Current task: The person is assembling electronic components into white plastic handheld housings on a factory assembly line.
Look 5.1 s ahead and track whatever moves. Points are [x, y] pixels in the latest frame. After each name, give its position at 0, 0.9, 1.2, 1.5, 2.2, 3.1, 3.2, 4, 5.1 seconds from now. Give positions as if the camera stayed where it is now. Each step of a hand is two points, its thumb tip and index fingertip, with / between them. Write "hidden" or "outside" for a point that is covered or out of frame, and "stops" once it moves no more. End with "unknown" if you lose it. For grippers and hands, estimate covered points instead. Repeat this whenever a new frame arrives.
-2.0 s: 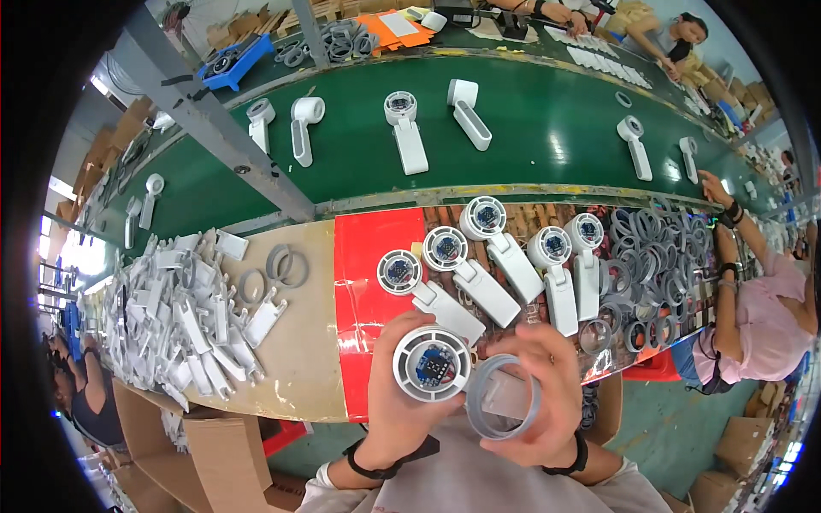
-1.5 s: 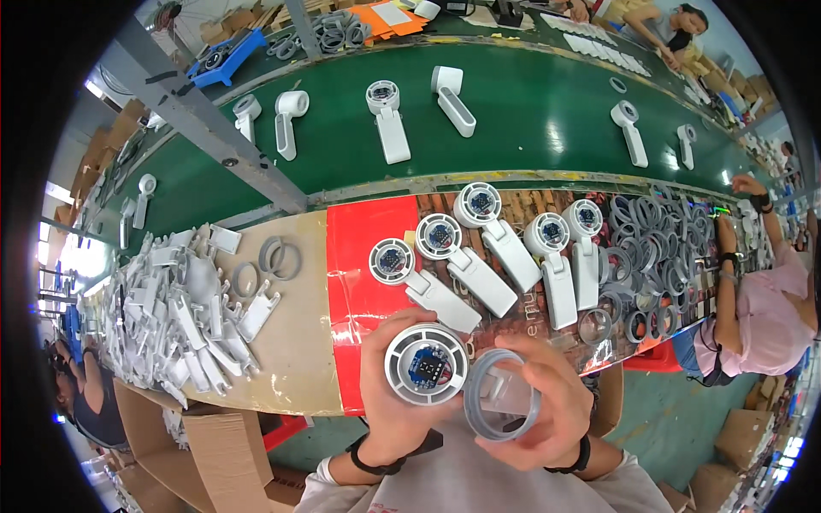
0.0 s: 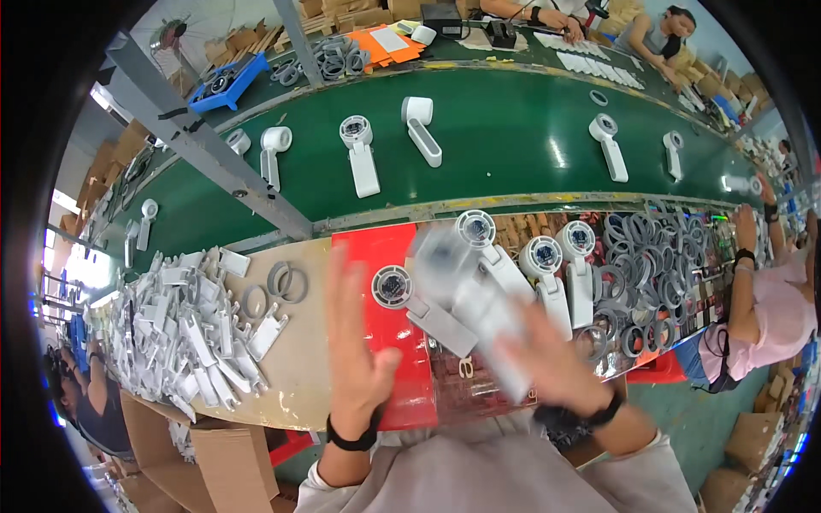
white handheld fan: [477, 305] [481, 115] stops
white handheld fan: [423, 312] [389, 356] [477, 362] [440, 377] [422, 381] [456, 402] [427, 395] [428, 128] [428, 128]
white handheld fan: [494, 260] [494, 260] [494, 260] [494, 260] [494, 260] [494, 260] [494, 260] [494, 260] [538, 457]
gray plastic ring: [443, 256] [483, 90] stops
gray plastic ring: hidden [637, 334] [563, 393] [516, 394] [483, 406] [464, 400] [409, 350] [541, 113] hidden
left hand: [410, 343]/[356, 262] [377, 332]/[351, 271] [506, 381]/[452, 314] [467, 398]/[416, 331] [463, 399]/[402, 336] [472, 406]/[460, 363] [443, 395]/[419, 339] [441, 375]/[425, 315] [536, 467]/[552, 398]
right hand: [493, 336]/[489, 289] [630, 333]/[635, 320] [598, 431]/[582, 340] [504, 444]/[517, 340] [450, 443]/[484, 367] [446, 367]/[426, 339] [437, 400]/[420, 375] [541, 174]/[557, 138] [560, 413]/[572, 378]

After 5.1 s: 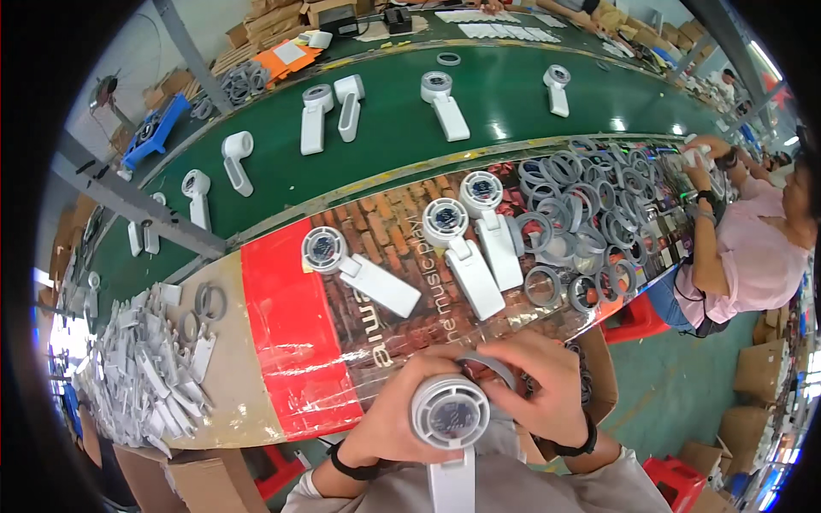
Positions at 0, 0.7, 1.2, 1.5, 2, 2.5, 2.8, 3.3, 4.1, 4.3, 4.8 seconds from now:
white handheld fan: [358, 271] [358, 271] [358, 271] [358, 271] [358, 271] [358, 271] [358, 271] [340, 311] [431, 422] [387, 427] [341, 412]
white handheld fan: [450, 449] [354, 393] [354, 403] [346, 408] [358, 428] [300, 404] [330, 159] [288, 119] stops
gray plastic ring: [488, 372] [340, 425] [312, 428] [324, 425] [318, 444] [250, 366] [298, 141] [301, 101] stops
gray plastic ring: hidden hidden hidden hidden hidden hidden hidden hidden [453, 394] [434, 410] [333, 426]
left hand: [465, 460]/[460, 375] [377, 414]/[355, 340] [407, 430]/[363, 354] [415, 432]/[357, 361] [420, 429]/[392, 387] [308, 384]/[309, 334] [312, 364]/[253, 308] [336, 352]/[276, 304] [446, 440]/[450, 426] [416, 435]/[390, 394] [400, 443]/[347, 365]
right hand: [479, 392]/[482, 347] [408, 462]/[415, 375] [397, 458]/[412, 401] [398, 457]/[412, 410] [390, 437]/[375, 368] [387, 441]/[369, 433] [353, 168]/[362, 176] [377, 346]/[372, 309] [488, 435]/[456, 375] [467, 453]/[481, 369] [397, 476]/[414, 438]

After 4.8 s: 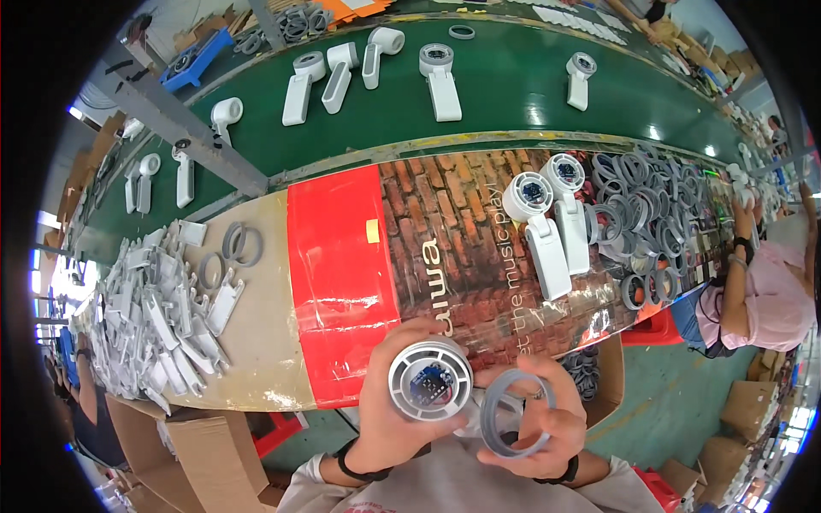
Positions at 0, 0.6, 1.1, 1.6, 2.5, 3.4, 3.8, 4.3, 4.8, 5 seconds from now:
white handheld fan: [440, 389] [452, 388] [482, 406] [449, 408] [404, 47] stops
white handheld fan: [540, 231] [540, 231] [540, 231] [540, 231] [476, 324] [551, 413] [464, 379] [458, 383] stops
gray plastic ring: [517, 413] [520, 411] [492, 412] [421, 350] [424, 37] stops
gray plastic ring: hidden hidden hidden hidden hidden [666, 353] [620, 397] [564, 407] [541, 410] [547, 415]
left hand: [472, 421]/[427, 333] [487, 417]/[436, 342] [482, 400]/[487, 360] [429, 383]/[428, 323] [475, 322]/[442, 262] [537, 427]/[558, 377] [493, 417]/[442, 321] [480, 416]/[438, 325] [489, 418]/[438, 325] [492, 417]/[439, 326]
right hand: [469, 458]/[519, 418] [474, 456]/[514, 424] [487, 393]/[458, 333] [466, 393]/[430, 403] [490, 368]/[481, 329] [575, 402]/[589, 298] [501, 456]/[582, 365] [486, 437]/[532, 404] [480, 447]/[519, 419] [484, 451]/[541, 414]

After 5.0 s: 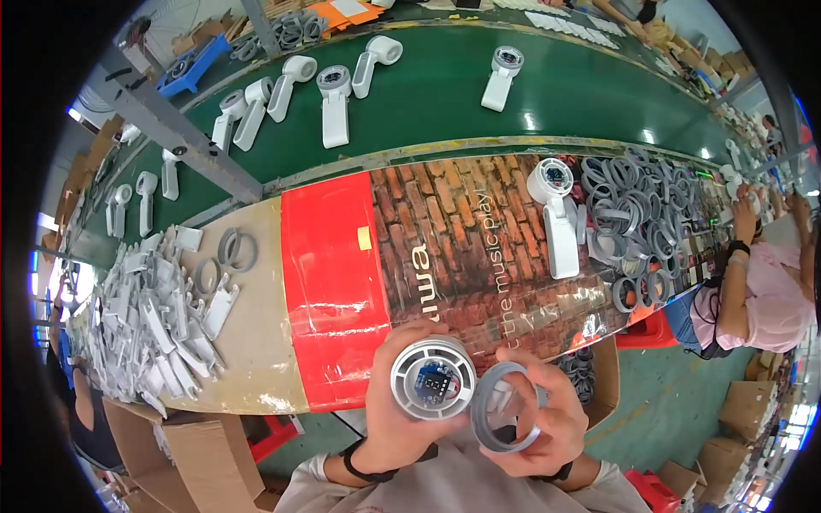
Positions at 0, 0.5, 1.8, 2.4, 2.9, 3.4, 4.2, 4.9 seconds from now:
white handheld fan: [440, 385] [436, 388] [481, 415] [429, 412] [406, 104] [310, 83] stops
white handheld fan: [558, 214] [558, 214] [558, 214] [558, 214] [558, 214] [558, 214] [469, 286] [420, 333]
gray plastic ring: [507, 408] [508, 410] [492, 413] [415, 346] [404, 74] [325, 57] stops
left hand: [479, 419]/[425, 329] [477, 418]/[423, 333] [497, 420]/[486, 364] [403, 389]/[415, 339] [353, 335]/[331, 282] [446, 380]/[454, 352] [456, 301]/[402, 222] [436, 338]/[386, 277]
right hand: [471, 452]/[524, 414] [473, 453]/[503, 432] [483, 361]/[459, 335] [456, 425]/[408, 409] [414, 141]/[423, 121] [606, 269]/[612, 236] [488, 362]/[490, 305] [523, 310]/[523, 236]

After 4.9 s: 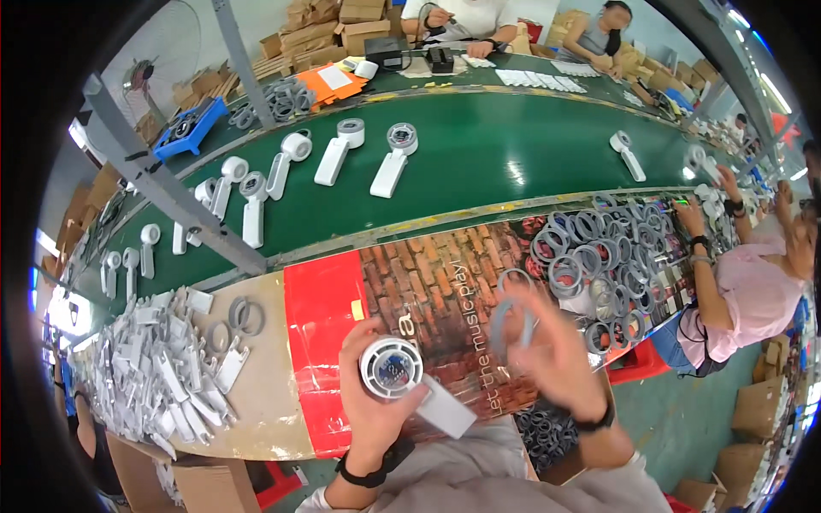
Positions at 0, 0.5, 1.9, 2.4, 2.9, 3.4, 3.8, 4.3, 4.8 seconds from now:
white handheld fan: [416, 385] [406, 405] [396, 406] [389, 406] [382, 404] [388, 393] [388, 402] [399, 414] [426, 233]
gray plastic ring: [512, 328] [470, 401] [435, 387] [432, 387] [426, 387] [436, 396] [446, 407] [399, 354] [382, 205]
left hand: [430, 388]/[386, 339] [428, 424]/[388, 358] [406, 413]/[366, 356] [397, 413]/[365, 363] [394, 410]/[355, 360] [404, 409]/[356, 350] [417, 416]/[365, 355] [412, 461]/[343, 402] [89, 294]/[82, 289]
right hand: [505, 362]/[502, 299] [459, 455]/[496, 368] [435, 420]/[455, 336] [424, 416]/[451, 336] [421, 417]/[445, 343] [426, 437]/[460, 356] [439, 451]/[472, 385] [421, 350]/[398, 327] [381, 267]/[373, 238]

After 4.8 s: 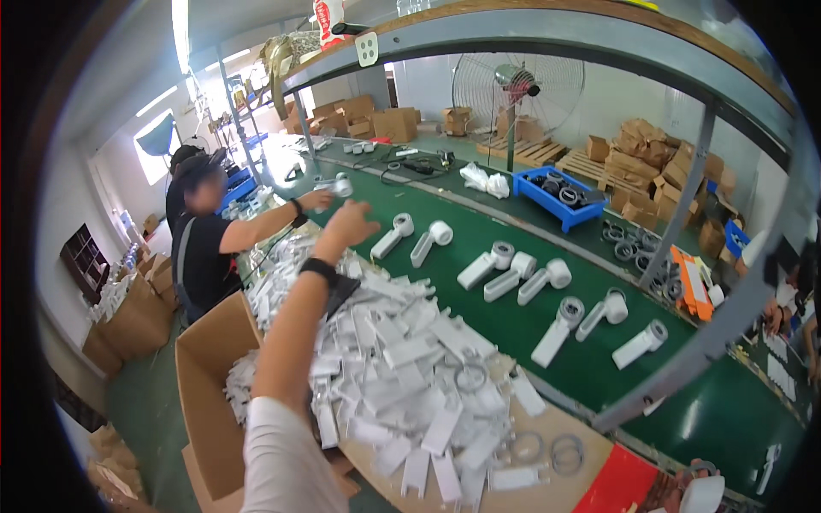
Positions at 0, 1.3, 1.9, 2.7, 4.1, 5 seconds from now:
white handheld fan: [700, 495] hidden outside outside outside [695, 484]
white handheld fan: [391, 235] [381, 203] outside outside outside outside
gray plastic ring: [703, 468] hidden outside outside outside [705, 455]
left hand: [374, 227]/[367, 211] [385, 214]/[379, 219] outside outside outside outside
right hand: [673, 502]/[680, 479] [698, 401]/[711, 375] outside unknown

